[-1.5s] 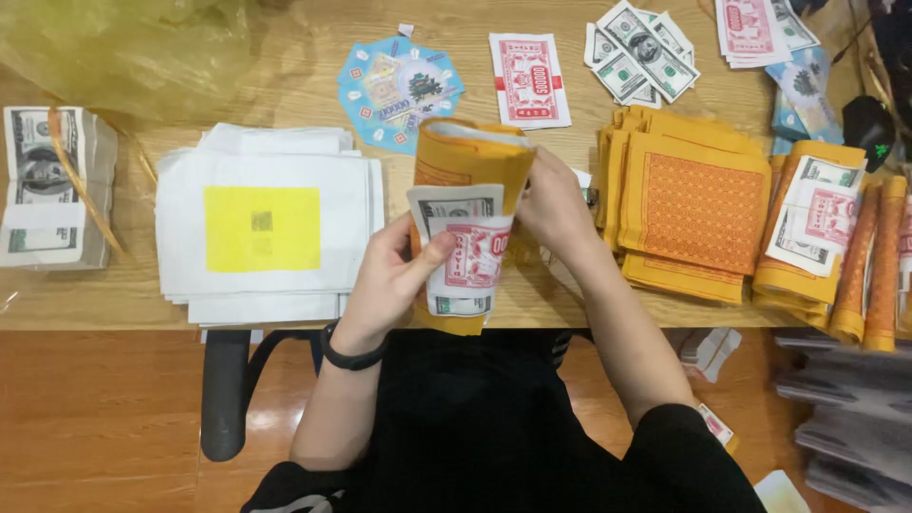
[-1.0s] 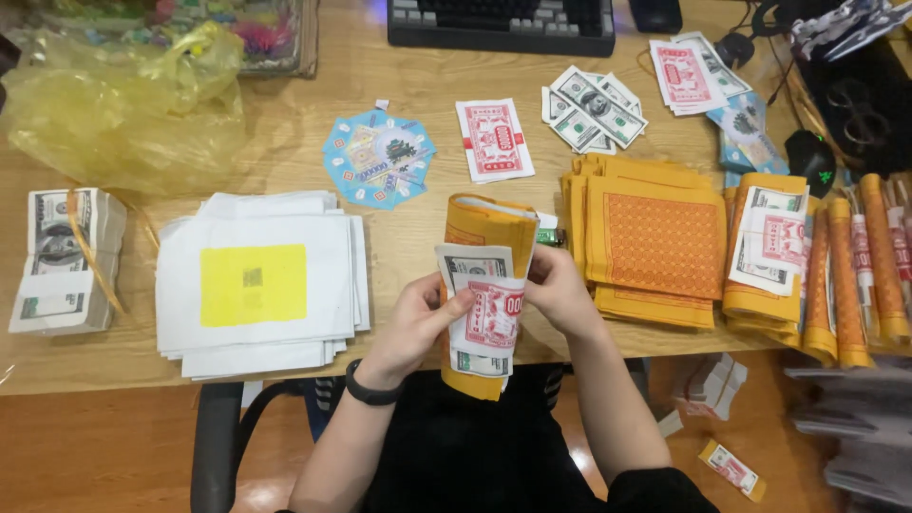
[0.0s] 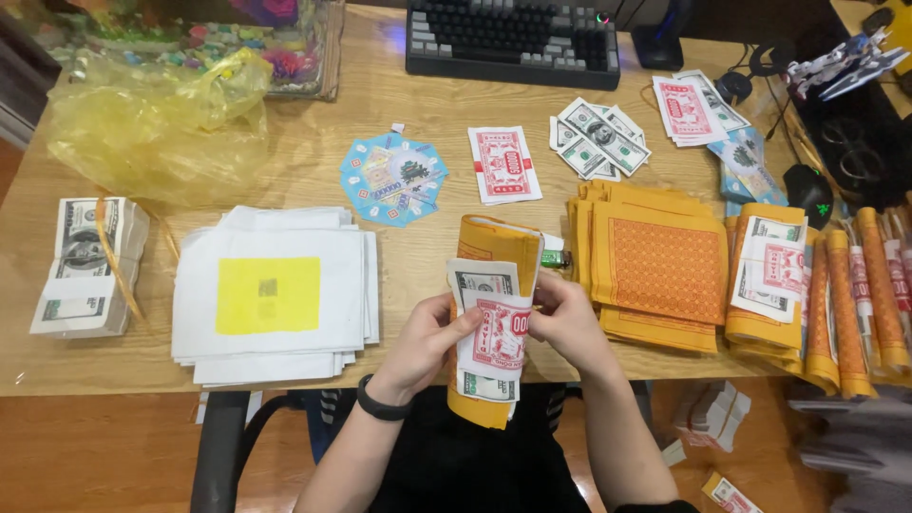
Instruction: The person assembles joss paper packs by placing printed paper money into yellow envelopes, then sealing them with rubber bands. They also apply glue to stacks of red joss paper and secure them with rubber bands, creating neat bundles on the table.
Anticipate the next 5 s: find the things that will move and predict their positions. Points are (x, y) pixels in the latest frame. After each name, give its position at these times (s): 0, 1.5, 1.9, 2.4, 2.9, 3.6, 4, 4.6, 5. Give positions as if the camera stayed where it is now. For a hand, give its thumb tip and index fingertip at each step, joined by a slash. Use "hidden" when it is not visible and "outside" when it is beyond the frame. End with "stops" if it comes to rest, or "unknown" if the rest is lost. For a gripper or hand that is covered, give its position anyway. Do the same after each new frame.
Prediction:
yellow joss paper bundle with banknotes: (493, 321) (517, 245) (446, 246) (524, 233) (499, 234) (752, 250) (795, 270) stops
orange patterned yellow joss paper wrapper: (660, 264) (660, 264) (660, 264) (660, 264) (660, 264) (660, 264) (660, 264) (660, 264) (663, 243)
yellow rubber band: hidden hidden (483, 273) (510, 260) (497, 246) hidden hidden hidden hidden
left hand: (486, 304)/(490, 305) (479, 308)/(458, 290) (470, 298)/(481, 306) (467, 274)/(442, 228) (458, 269)/(445, 221) (474, 289)/(479, 251) (426, 283)/(431, 259) (308, 281)/(284, 307) (262, 247)/(271, 242)
right hand: (507, 310)/(501, 285) (514, 277)/(533, 262) (493, 268)/(496, 267) (523, 251)/(535, 219) (513, 252)/(508, 248) (736, 282)/(735, 256) (852, 287)/(869, 276) (650, 319)/(637, 270) (692, 292)/(674, 259)

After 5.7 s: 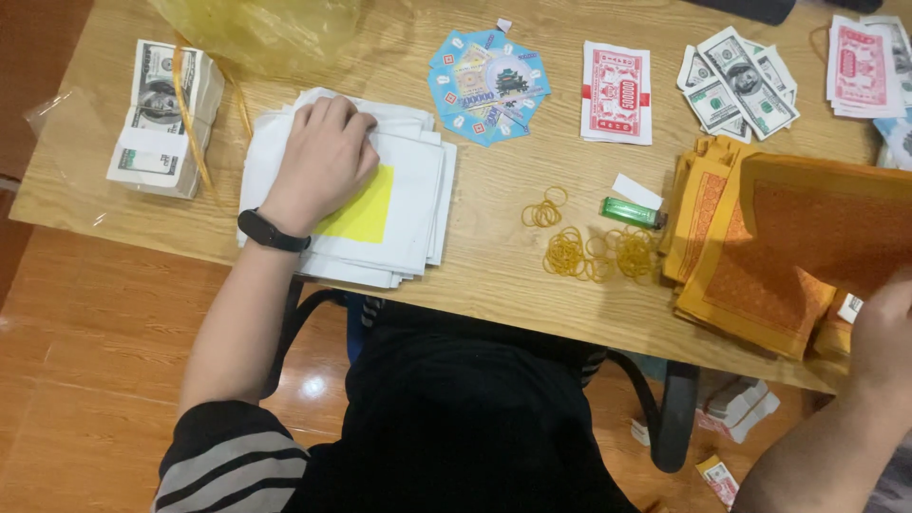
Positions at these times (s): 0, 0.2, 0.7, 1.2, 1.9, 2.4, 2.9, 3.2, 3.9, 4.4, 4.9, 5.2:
orange patterned yellow joss paper wrapper: (796, 228) (790, 224) (777, 218) (567, 235) (579, 253) (585, 257) (616, 284) (612, 271) (621, 240) (651, 283) (640, 301) (580, 259)
white joss paper sheets with yellow square: (343, 200) (343, 200) (342, 198) (412, 241) (560, 244) (570, 243) (594, 293) (590, 317) (584, 277) (628, 316) (647, 331) (593, 275)
left hand: (366, 144)/(367, 125) (376, 138)/(363, 133) (378, 157)/(370, 141) (414, 191)/(425, 174) (535, 203)/(524, 186) (545, 204)/(536, 166) (574, 232)/(587, 190) (580, 270)/(593, 256) (535, 252)/(554, 239) (542, 274)/(568, 257) (619, 277)/(626, 273) (557, 234)/(572, 240)

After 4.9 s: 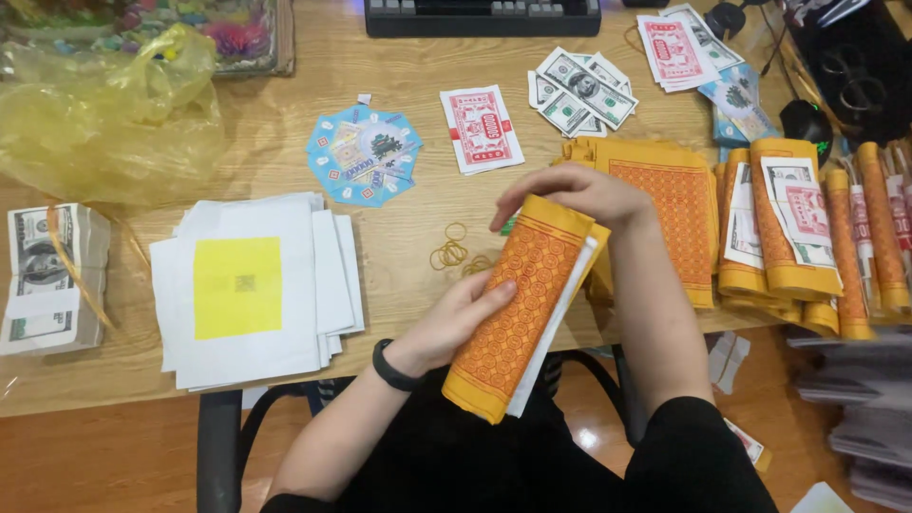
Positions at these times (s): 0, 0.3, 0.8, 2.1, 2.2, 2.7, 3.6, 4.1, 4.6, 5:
orange patterned yellow joss paper wrapper: (522, 306) (463, 289) (453, 291) (405, 263) (355, 255) (227, 253) (316, 228) (337, 243) (336, 251) (339, 256)
white joss paper sheets with yellow square: (553, 328) (493, 293) (487, 292) hidden hidden hidden hidden hidden hidden hidden
imitation hundred-dollar notes: (586, 87) (586, 87) (569, 78) (407, 262) (363, 254) (239, 255) (325, 241) (349, 254) (345, 258) (345, 263)
blue imitation banknote: (363, 152) (363, 152) (363, 152) (363, 152) (363, 152) (358, 154) (366, 193) hidden hidden hidden
left hand: (514, 288)/(526, 280) (451, 266)/(471, 267) (441, 263)/(459, 257) (397, 250)/(397, 233) (348, 249)/(348, 228) (222, 258)/(221, 231) (314, 236)/(307, 210) (335, 248)/(329, 215) (330, 254)/(327, 225) (331, 261)/(332, 230)
right hand: (538, 202)/(509, 212) (611, 79)/(594, 81) (578, 108)/(585, 79) (453, 239)/(404, 237) (408, 184)/(381, 176) (386, 169)/(350, 146) (355, 203)/(338, 226) (442, 117)/(470, 118) (480, 125)/(482, 103) (476, 131)/(478, 121)

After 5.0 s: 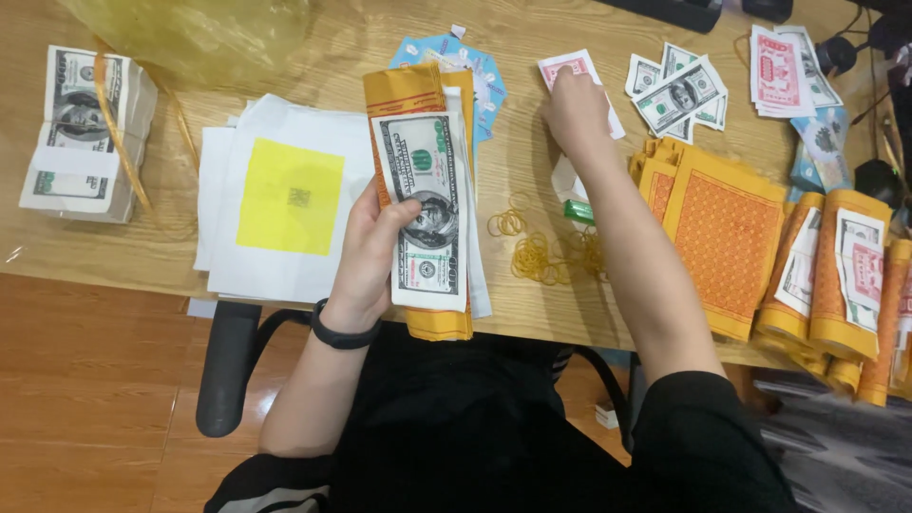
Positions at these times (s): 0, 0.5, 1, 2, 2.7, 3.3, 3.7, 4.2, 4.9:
orange patterned yellow joss paper wrapper: (420, 201) (472, 175) (537, 194) (546, 205) (469, 196) (519, 234) (552, 280) (541, 249) (603, 151)
imitation hundred-dollar notes: (423, 211) (475, 184) (533, 205) (551, 216) (471, 215) (507, 258) (538, 289) (531, 260) hidden
red and white joss banknote: (580, 97) (586, 87) (642, 200) (565, 233) (496, 224) (533, 267) (556, 305) (546, 273) (636, 210)
yellow rubber band: hidden hidden hidden hidden hidden hidden hidden (603, 238) (613, 198)
left hand: (413, 205)/(418, 172) (467, 183)/(467, 156) (528, 196)/(528, 165) (523, 200)/(517, 159) (462, 199)/(458, 164) (503, 243)/(502, 218) (546, 273)/(548, 263) (538, 238)/(542, 224) (617, 193)/(609, 193)
right hand: (559, 105)/(564, 95) (611, 108)/(609, 90) (615, 242)/(636, 173) (567, 313)/(576, 193) (579, 229)/(575, 223) (522, 212)/(535, 191) (556, 268)/(553, 259) (578, 251)/(590, 206) (604, 179)/(612, 191)

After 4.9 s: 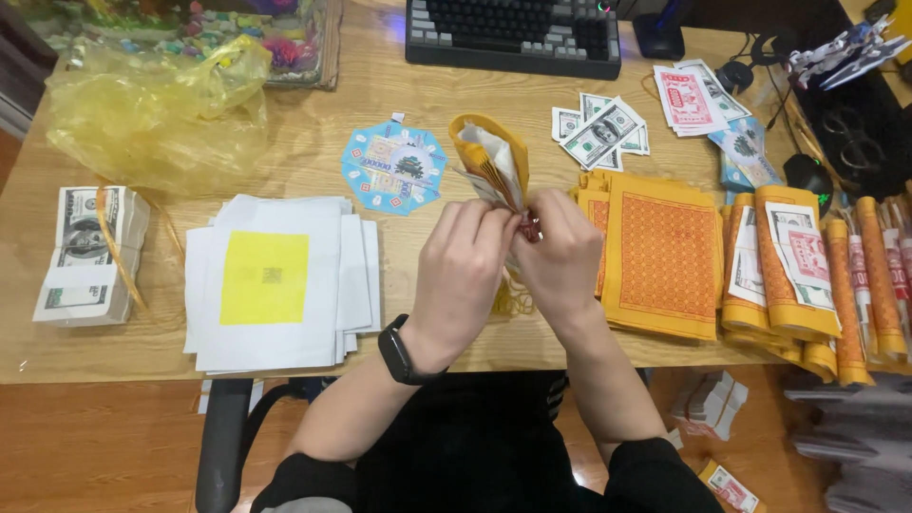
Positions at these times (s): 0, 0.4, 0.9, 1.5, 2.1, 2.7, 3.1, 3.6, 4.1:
orange patterned yellow joss paper wrapper: (496, 185) (501, 210) (547, 184) (526, 166) (474, 203) (846, 239) (819, 244) stops
imitation hundred-dollar notes: hidden hidden (541, 195) (522, 176) (480, 218) (853, 229) (840, 239) (840, 239) hidden
red and white joss banknote: (529, 227) (532, 220) (536, 211) (520, 192) (507, 227) (868, 233) (847, 241) (847, 241) hidden
yellow rubber band: (522, 222) (525, 216) (531, 207) (513, 195) (493, 234) hidden hidden hidden hidden
left hand: (514, 216)/(507, 218) (469, 238)/(489, 161) (495, 224)/(486, 154) (478, 210)/(455, 172) (457, 201)/(457, 186) (481, 229)/(490, 214) (477, 250)/(486, 243) (530, 295)/(542, 274) (476, 262)/(465, 206)
right hand: (519, 208)/(525, 217) (515, 208)/(522, 192) (553, 168)/(558, 159) (525, 216)/(525, 231) (537, 275)/(534, 246) (896, 276)/(883, 273) (884, 280)/(867, 271) (551, 250)/(531, 222) (531, 238)/(500, 189)

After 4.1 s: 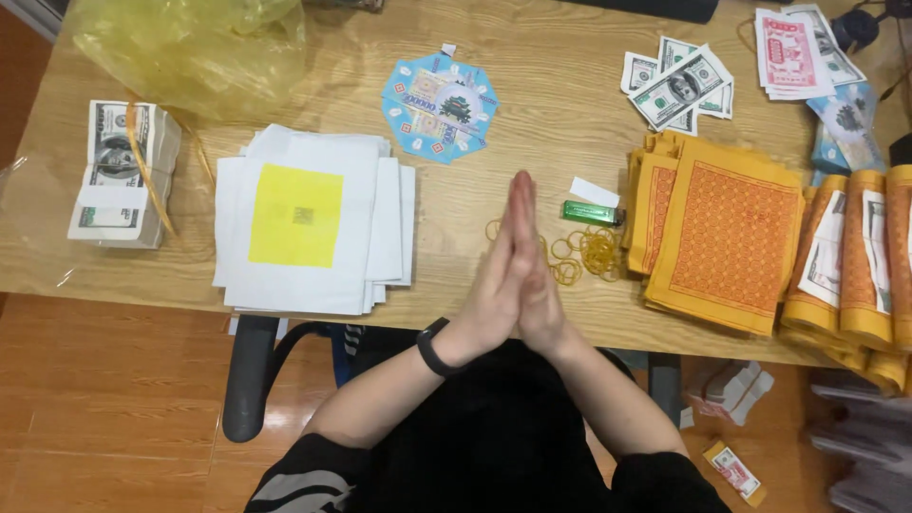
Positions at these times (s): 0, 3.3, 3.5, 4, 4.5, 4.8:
stack of red and white joss notes: hidden hidden hidden (544, 151) (585, 190) (564, 186)
left hand: (529, 240)/(524, 174) (584, 226)/(581, 218) (573, 230)/(581, 220) (539, 208)/(541, 181) (577, 242)/(575, 211) (567, 229)/(563, 202)

